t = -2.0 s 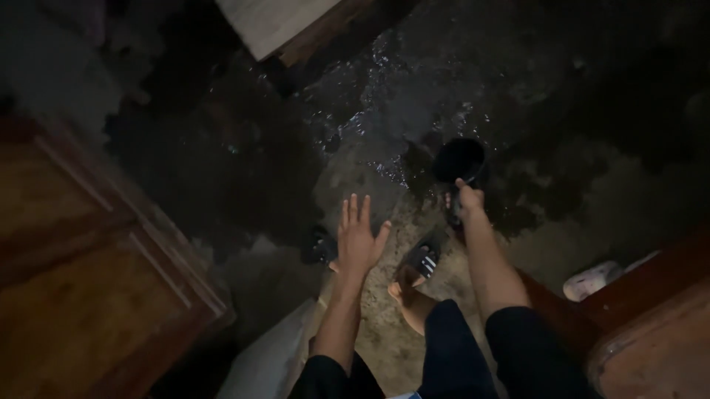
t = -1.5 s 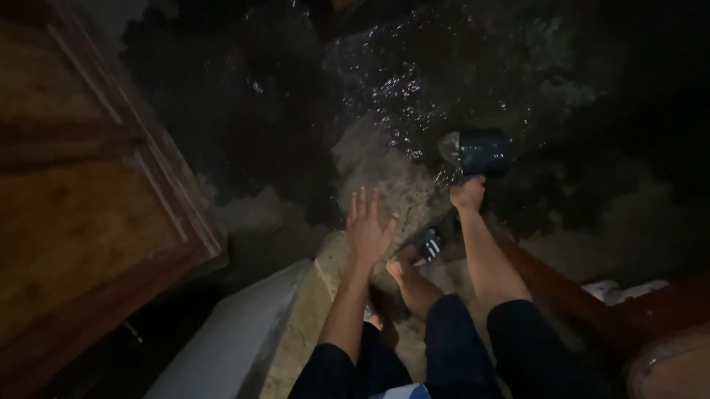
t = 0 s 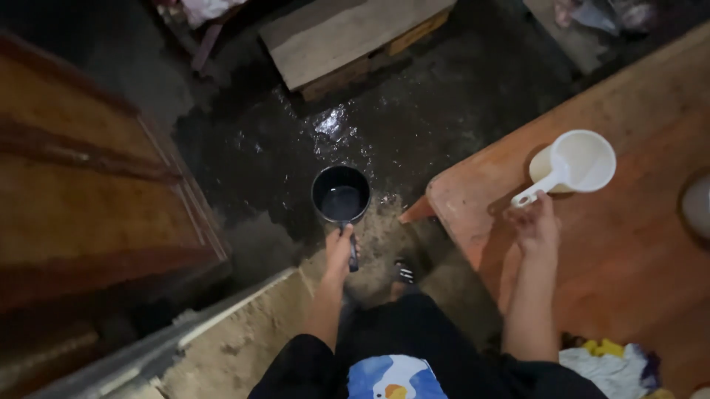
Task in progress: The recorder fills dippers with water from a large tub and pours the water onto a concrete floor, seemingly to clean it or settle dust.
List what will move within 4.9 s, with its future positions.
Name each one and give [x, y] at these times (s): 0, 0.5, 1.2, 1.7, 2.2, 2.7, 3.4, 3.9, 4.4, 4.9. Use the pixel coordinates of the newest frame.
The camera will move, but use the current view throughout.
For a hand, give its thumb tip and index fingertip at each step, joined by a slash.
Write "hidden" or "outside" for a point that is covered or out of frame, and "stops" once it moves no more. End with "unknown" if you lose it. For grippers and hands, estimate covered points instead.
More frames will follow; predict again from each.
black dipper: [341, 196] [344, 249] outside outside outside outside outside outside outside outside
white dipper: [575, 164] [534, 128] outside outside outside outside outside outside outside outside
left hand: [350, 224]/[353, 231] [355, 280]/[357, 289] outside outside outside outside outside outside outside outside
right hand: [540, 191]/[536, 193] [481, 179]/[480, 184] [263, 385]/[268, 385] outside outside outside outside outside outside outside

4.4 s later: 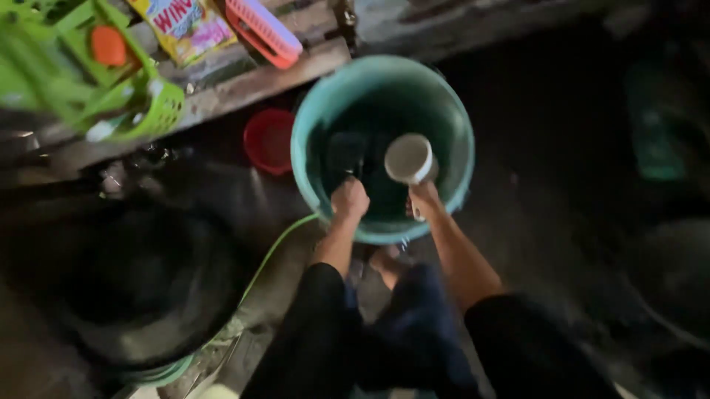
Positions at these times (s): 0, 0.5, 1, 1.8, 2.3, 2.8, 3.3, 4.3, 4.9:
black dipper: [347, 152] [361, 147] [349, 156] [357, 149] [278, 163] [183, 390] outside outside outside
white dipper: [409, 161] [416, 185] [414, 171] [417, 126] [332, 124] [178, 331] outside outside outside
left hand: [360, 192]/[353, 186] [375, 186]/[368, 182] [370, 189]/[370, 189] [374, 185]/[364, 188] [308, 210]/[298, 214] outside outside outside outside
right hand: [411, 180]/[408, 187] [415, 188]/[415, 187] [408, 183]/[405, 180] [407, 173]/[408, 177] [355, 178]/[358, 181] [240, 342]/[248, 335] outside outside outside

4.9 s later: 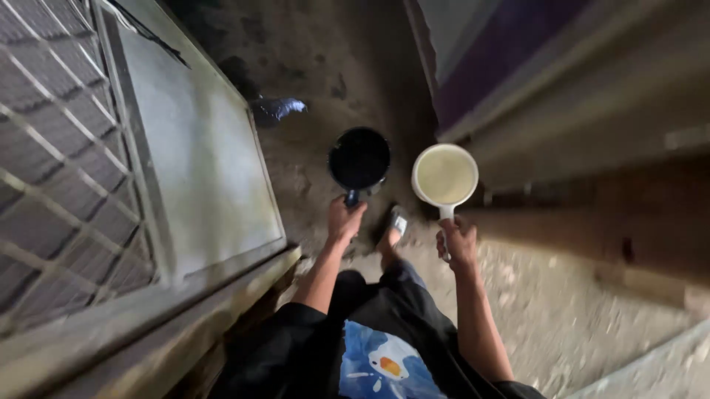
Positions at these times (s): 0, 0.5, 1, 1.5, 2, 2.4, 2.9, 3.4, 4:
black dipper: [359, 160] [310, 70] [259, 35] [246, 32] [260, 21] [267, 26] [277, 30] [282, 30] [277, 49]
white dipper: [445, 177] [389, 56] [323, 0] outside outside [359, 1] [398, 4] [390, 8] outside
left hand: [364, 207]/[359, 214] [320, 88]/[321, 108] [274, 37]/[276, 50] [261, 43]/[265, 53] [273, 38]/[279, 45] [278, 44]/[283, 49] [286, 48]/[291, 56] [289, 48]/[295, 54] [290, 66]/[297, 72]
right hand: [442, 220]/[440, 223] [402, 85]/[401, 91] [329, 17]/[334, 24] [355, 17]/[355, 24] outside [368, 15]/[366, 21] [387, 21]/[392, 27] [389, 21]/[390, 29] [378, 32]/[383, 26]

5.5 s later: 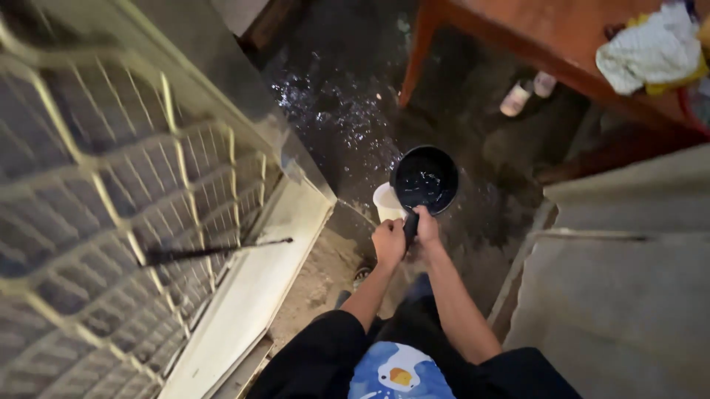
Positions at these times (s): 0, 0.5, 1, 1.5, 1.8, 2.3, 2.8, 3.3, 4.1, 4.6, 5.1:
black dipper: [424, 181] [409, 94] outside outside outside outside [251, 28] [160, 52] [195, 81] [200, 78] [135, 60]
white dipper: [387, 203] [384, 127] [319, 66] [270, 43] [255, 3] [243, 19] [203, 70] [187, 97] [184, 94] [170, 90] [167, 103]
left hand: [398, 218]/[399, 226] [408, 127]/[415, 130] [349, 70]/[349, 70] [291, 40]/[295, 40] [278, 10]/[278, 13] [270, 14]/[270, 15] [228, 68]/[230, 67] [207, 97]/[208, 98] [202, 96]/[205, 94] [190, 91]/[192, 89] [186, 104]/[190, 104]
right hand: [417, 208]/[410, 218] [416, 116]/[412, 129] [392, 13]/[389, 33] outside outside outside [262, 23]/[272, 27] [169, 58]/[172, 60] [209, 85]/[212, 85] [212, 77]/[217, 83] [121, 56]/[123, 60]

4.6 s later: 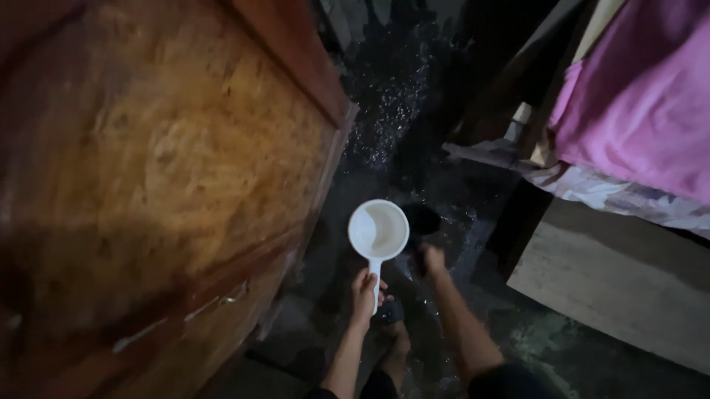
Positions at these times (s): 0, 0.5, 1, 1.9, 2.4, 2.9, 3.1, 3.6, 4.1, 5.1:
black dipper: [420, 224] [426, 148] [420, 240] outside outside outside outside outside outside outside
white dipper: [378, 232] [357, 230] [363, 239] outside outside outside outside outside outside outside
left hand: [376, 275]/[381, 274] [354, 273]/[358, 272] [364, 287]/[370, 291] outside outside outside outside outside outside outside
right hand: [422, 244]/[416, 251] [430, 127]/[424, 130] [421, 255]/[415, 258] outside outside outside outside outside outside outside

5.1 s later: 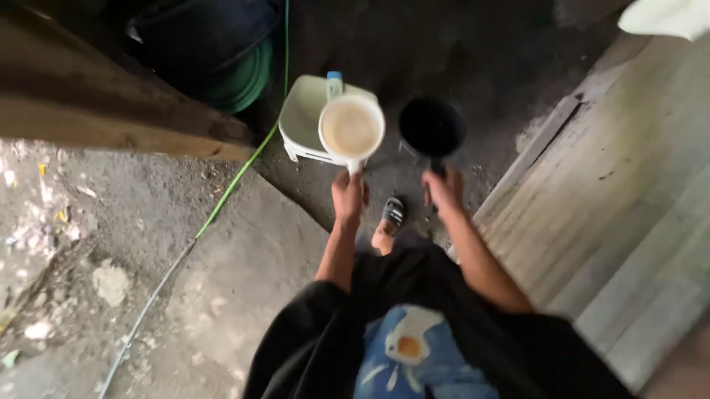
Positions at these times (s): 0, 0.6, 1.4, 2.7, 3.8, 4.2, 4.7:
black dipper: [432, 130] outside outside outside outside outside outside
white dipper: [352, 129] outside outside outside outside outside outside
left hand: [356, 160]/[361, 168] outside outside outside outside outside outside
right hand: [425, 161]/[428, 165] outside outside outside outside outside outside

